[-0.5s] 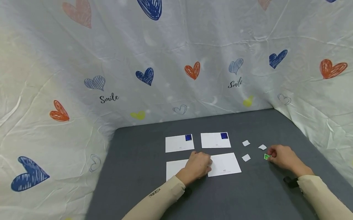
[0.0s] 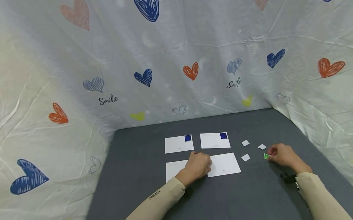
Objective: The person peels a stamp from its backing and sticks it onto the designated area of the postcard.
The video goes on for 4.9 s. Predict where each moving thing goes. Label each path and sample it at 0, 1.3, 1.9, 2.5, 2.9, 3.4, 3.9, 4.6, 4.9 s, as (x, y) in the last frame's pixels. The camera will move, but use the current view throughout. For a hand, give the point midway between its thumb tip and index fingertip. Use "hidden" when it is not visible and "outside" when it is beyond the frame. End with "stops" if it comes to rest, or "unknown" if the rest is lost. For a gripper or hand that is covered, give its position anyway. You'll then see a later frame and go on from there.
green stamp: (266, 156) (258, 153) (246, 155) (234, 158) (227, 160) (223, 161) stops
left hand: (198, 165) (199, 163) (199, 162) (205, 157) (211, 156) (208, 158) stops
right hand: (255, 155) (246, 150) (235, 153) (223, 154) (217, 155) (214, 156) stops

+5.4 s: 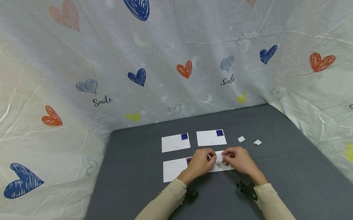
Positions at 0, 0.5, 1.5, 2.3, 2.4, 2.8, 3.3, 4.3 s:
white stamp backing paper: hidden hidden hidden (221, 156) (223, 155) (245, 150) (255, 153) hidden
right hand: (211, 156) (211, 154) (206, 157) (212, 154) (215, 153) (235, 149) (244, 153) (224, 156)

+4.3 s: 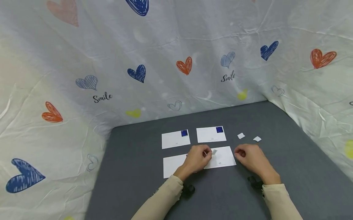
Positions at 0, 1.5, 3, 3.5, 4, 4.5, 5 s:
green stamp: (214, 152) (219, 155) (227, 148) stops
left hand: (200, 152) (205, 152) (211, 145) stops
right hand: (223, 153) (209, 152) (219, 146) stops

